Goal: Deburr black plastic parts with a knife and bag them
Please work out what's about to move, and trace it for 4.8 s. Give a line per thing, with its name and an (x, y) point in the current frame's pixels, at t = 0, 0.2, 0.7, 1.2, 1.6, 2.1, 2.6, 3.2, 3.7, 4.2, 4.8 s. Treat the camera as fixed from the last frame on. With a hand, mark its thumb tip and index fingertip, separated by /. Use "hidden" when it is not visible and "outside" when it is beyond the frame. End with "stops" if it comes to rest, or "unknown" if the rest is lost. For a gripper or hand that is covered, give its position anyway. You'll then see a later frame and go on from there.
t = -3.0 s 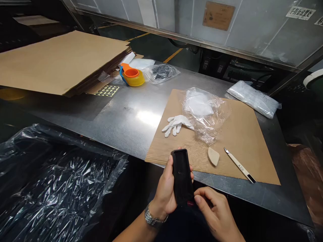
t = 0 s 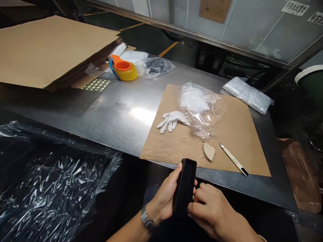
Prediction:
black plastic housing: (185, 187) (185, 188) (185, 193) (184, 183) (185, 166) (191, 148) (194, 147) (191, 148) (191, 148) (191, 148) (192, 151)
small clear plastic bag: hidden hidden hidden hidden hidden (201, 127) (203, 123) (208, 127) (197, 144) (190, 141) (176, 146)
left hand: (182, 164)/(196, 183) (183, 165)/(197, 184) (187, 167)/(198, 179) (184, 160)/(197, 178) (182, 146)/(193, 157) (188, 142)/(183, 132) (190, 126)/(191, 115) (204, 120)/(206, 121) (200, 142)/(196, 151) (183, 140)/(183, 142) (168, 149)/(173, 146)
right hand: (191, 211)/(192, 216) (197, 196)/(192, 194) (201, 174)/(197, 171) (205, 163)/(200, 165) (205, 145)/(202, 148) (199, 114)/(201, 113) (207, 111)/(206, 116) (214, 126)/(217, 135) (196, 150)/(204, 157) (199, 147)/(195, 152) (198, 156)/(198, 159)

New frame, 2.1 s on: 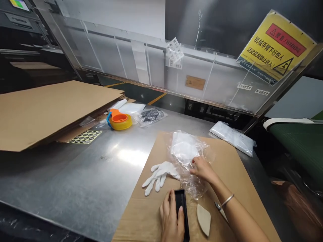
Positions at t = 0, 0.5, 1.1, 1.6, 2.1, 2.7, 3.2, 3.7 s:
black plastic housing: (182, 214) (184, 218) (179, 228) (179, 228) (179, 228) (182, 223) outside outside
small clear plastic bag: (192, 180) (193, 178) (197, 190) (187, 220) (178, 212) (162, 218) (170, 216) (175, 233)
left hand: (178, 206)/(173, 190) (179, 186)/(180, 172) (192, 183)/(195, 182) (190, 216)/(185, 230) (170, 213)/(171, 213) (152, 226)/(159, 218) (160, 241)/(170, 234) outside
right hand: (189, 165)/(191, 162) (196, 163)/(196, 168) (203, 191)/(208, 199) (184, 232)/(196, 241) (189, 224)/(184, 231) (191, 229)/(191, 235) outside outside

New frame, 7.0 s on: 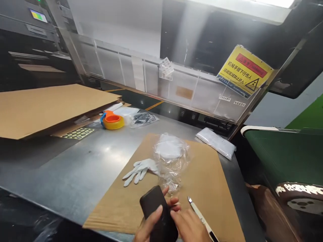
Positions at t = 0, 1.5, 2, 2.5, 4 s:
black plastic housing: (159, 216) hidden outside outside hidden
beige wedge-shaped sanding block: hidden hidden outside outside (170, 214)

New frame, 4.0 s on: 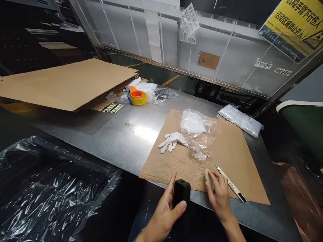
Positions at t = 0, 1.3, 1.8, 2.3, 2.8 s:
black plastic housing: hidden (184, 216) (177, 224) (181, 227) (181, 228)
right hand: (208, 184)/(207, 172) (195, 207)/(197, 211) (214, 188)/(211, 186) (197, 210)/(193, 206) (196, 211)/(193, 213)

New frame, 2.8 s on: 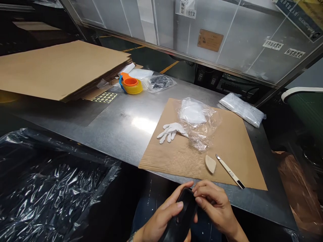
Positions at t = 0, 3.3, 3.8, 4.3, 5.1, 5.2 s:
black plastic housing: (181, 216) (144, 190) (142, 192) (154, 188) (160, 188) (160, 188)
cream-handled deburring knife: (230, 171) hidden hidden (177, 224) (191, 220) (191, 220)
left hand: (182, 200)/(192, 184) (124, 196)/(120, 176) (125, 200)/(116, 184) (140, 177)/(138, 162) (148, 172)/(152, 158) (147, 173)/(151, 159)

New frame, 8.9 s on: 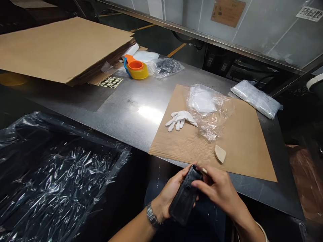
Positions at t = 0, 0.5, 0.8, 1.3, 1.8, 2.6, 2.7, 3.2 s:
black plastic housing: (186, 196) (186, 197) (187, 198) (198, 187) (195, 176) (186, 199) stops
cream-handled deburring knife: (209, 180) (202, 179) (212, 171) (216, 185) (209, 197) (216, 194) stops
left hand: (190, 168)/(198, 165) (192, 169)/(201, 173) (190, 171)/(201, 175) (201, 199)/(202, 165) (186, 171)/(185, 151) (186, 174)/(189, 171) stops
right hand: (194, 180)/(197, 176) (188, 183)/(189, 178) (197, 167)/(198, 178) (203, 189)/(198, 181) (208, 178)/(196, 180) (209, 194)/(204, 185) (209, 194)/(204, 184) (208, 193)/(205, 182)

